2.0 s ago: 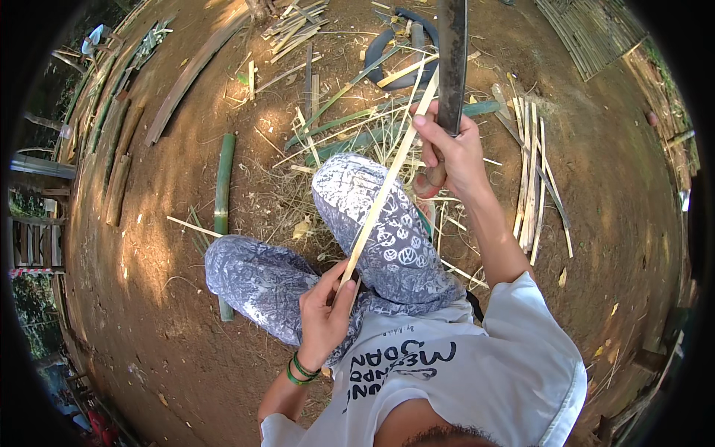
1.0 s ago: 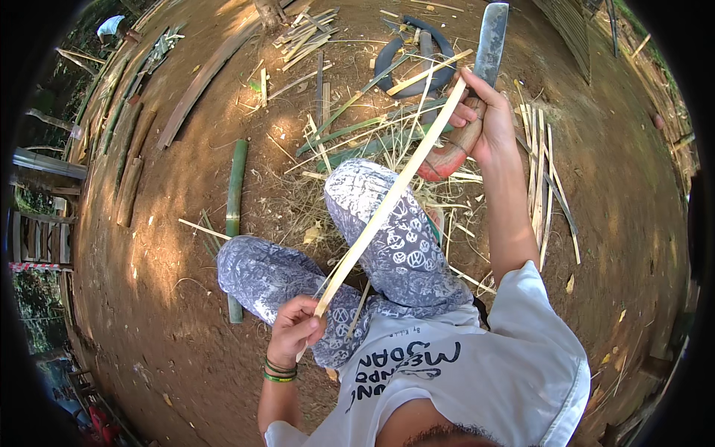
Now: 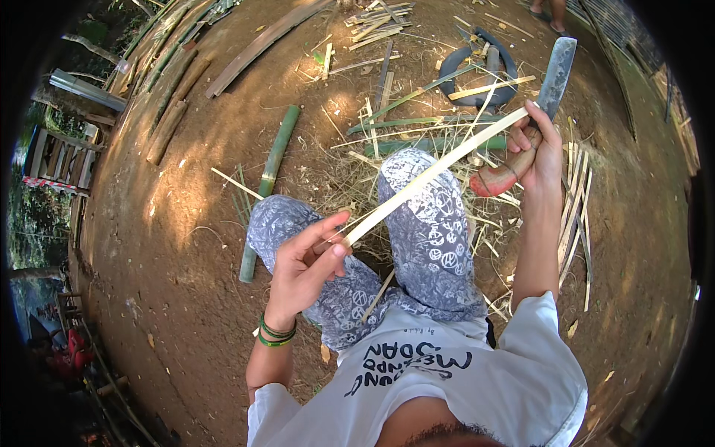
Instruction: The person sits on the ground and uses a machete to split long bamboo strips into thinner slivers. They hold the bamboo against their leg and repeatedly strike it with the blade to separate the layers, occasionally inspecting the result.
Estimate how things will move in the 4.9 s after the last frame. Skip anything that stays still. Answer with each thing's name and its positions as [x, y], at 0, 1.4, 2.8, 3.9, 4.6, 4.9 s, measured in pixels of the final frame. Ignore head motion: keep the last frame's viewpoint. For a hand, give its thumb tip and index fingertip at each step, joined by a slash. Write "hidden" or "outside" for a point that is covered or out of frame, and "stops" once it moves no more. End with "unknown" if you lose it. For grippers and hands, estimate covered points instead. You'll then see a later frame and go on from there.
machete with wooden handle: [544, 112] [469, 142] [650, 158] [443, 166] [409, 203] [409, 202]
long pale bamboo strip: [419, 182] [429, 143] [383, 233] [406, 210] [406, 226] [397, 236]
left hand: [343, 248]/[345, 220] [381, 219]/[387, 200] [353, 272]/[377, 263] [394, 246]/[401, 238] [399, 244]/[407, 221] [381, 275]/[390, 252]
right hand: [534, 103]/[522, 108] [421, 188]/[422, 187] [638, 137]/[635, 138] [462, 200]/[470, 175] [432, 228]/[448, 177] [433, 226]/[449, 177]

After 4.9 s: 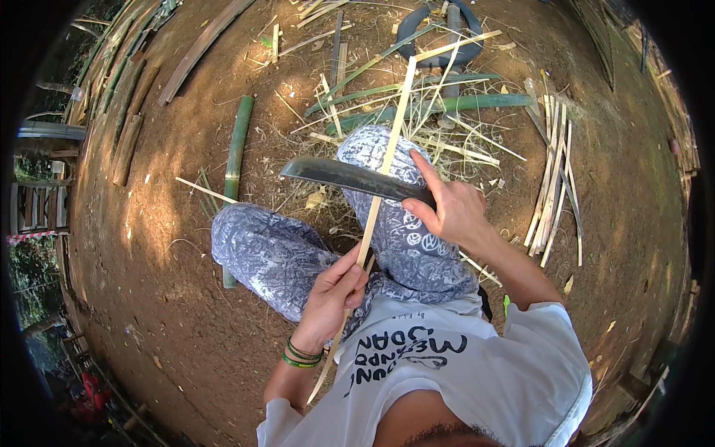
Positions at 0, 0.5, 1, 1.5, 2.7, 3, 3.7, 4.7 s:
machete with wooden handle: [378, 184] [378, 191] [390, 177] [385, 195] [390, 188] [391, 186] [463, 139] [414, 151]
long pale bamboo strip: [370, 223] [365, 240] [364, 263] [372, 251] [387, 224] [381, 243] [374, 236] [400, 211]
left hand: [358, 269]/[365, 241] [345, 310]/[350, 284] [334, 341]/[337, 318] [353, 313]/[355, 286] [367, 293]/[369, 265] [358, 314]/[360, 287] [351, 328]/[354, 303] [396, 217]/[404, 189]
right hand: [408, 207]/[418, 151] [406, 211]/[420, 155] [412, 205]/[432, 153] [412, 216]/[428, 156] [416, 211]/[432, 156] [418, 209]/[434, 158] [454, 182]/[458, 156] [436, 187]/[444, 145]

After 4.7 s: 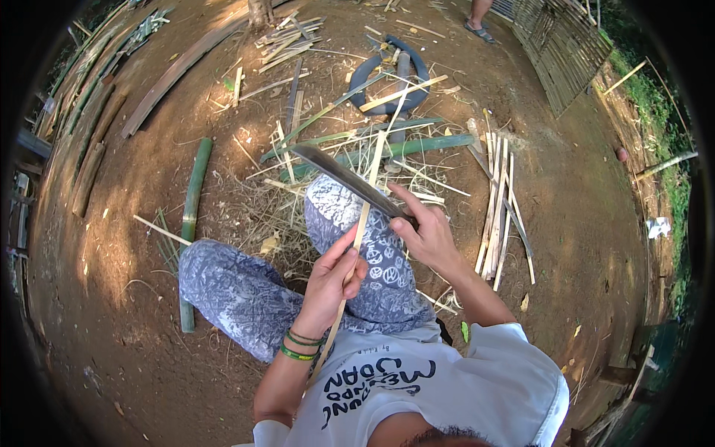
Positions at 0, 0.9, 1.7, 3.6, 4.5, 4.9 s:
machete with wooden handle: [366, 192] [343, 223] [340, 235] [429, 149] [457, 140] [480, 151]
long pale bamboo strip: [355, 248] [335, 265] [338, 277] [151, 319] [169, 260] [148, 305]
thin pale bamboo strip: [179, 239] [179, 239] [179, 239] [179, 239] [192, 250] [166, 291]
left hand: [352, 253]/[358, 228] [346, 266]/[348, 242] [336, 295]/[338, 269] [145, 278]/[150, 271] [200, 245]/[200, 245] [183, 304]/[189, 306]
right hand: [387, 223]/[393, 186] [368, 245]/[379, 196] [362, 254]/[379, 202] [410, 163]/[406, 155] [446, 163]/[443, 162] [458, 164]/[458, 164]

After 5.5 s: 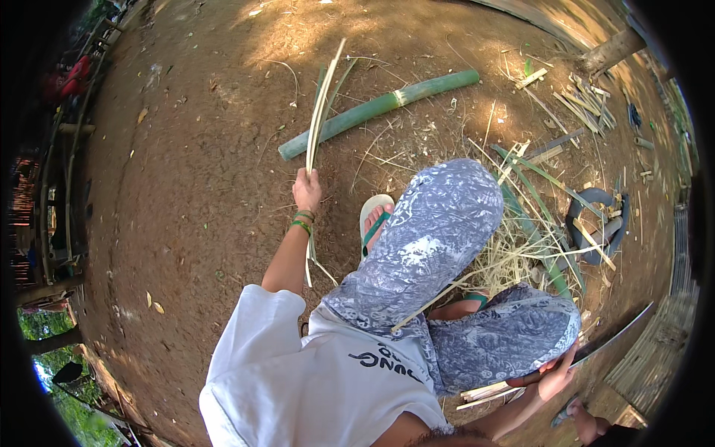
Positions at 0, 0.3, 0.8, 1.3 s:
machete with wooden handle: [587, 352] [586, 351] [591, 342] [654, 269]
long pale bamboo strip: [311, 162] [229, 178] [217, 237] [217, 237]
thin pale bamboo strip: [313, 156] [231, 172] [218, 219] [218, 219]
bunch of thin green bamboo slivers: [316, 151] [238, 165] [223, 211] [223, 211]
left hand: [315, 170]/[310, 175] [243, 192]/[239, 201] [296, 181]/[294, 178] [472, 343]/[472, 336]
right hand: [576, 347]/[574, 337] [579, 347]/[571, 341] [585, 335]/[582, 322] [647, 249]/[643, 239]

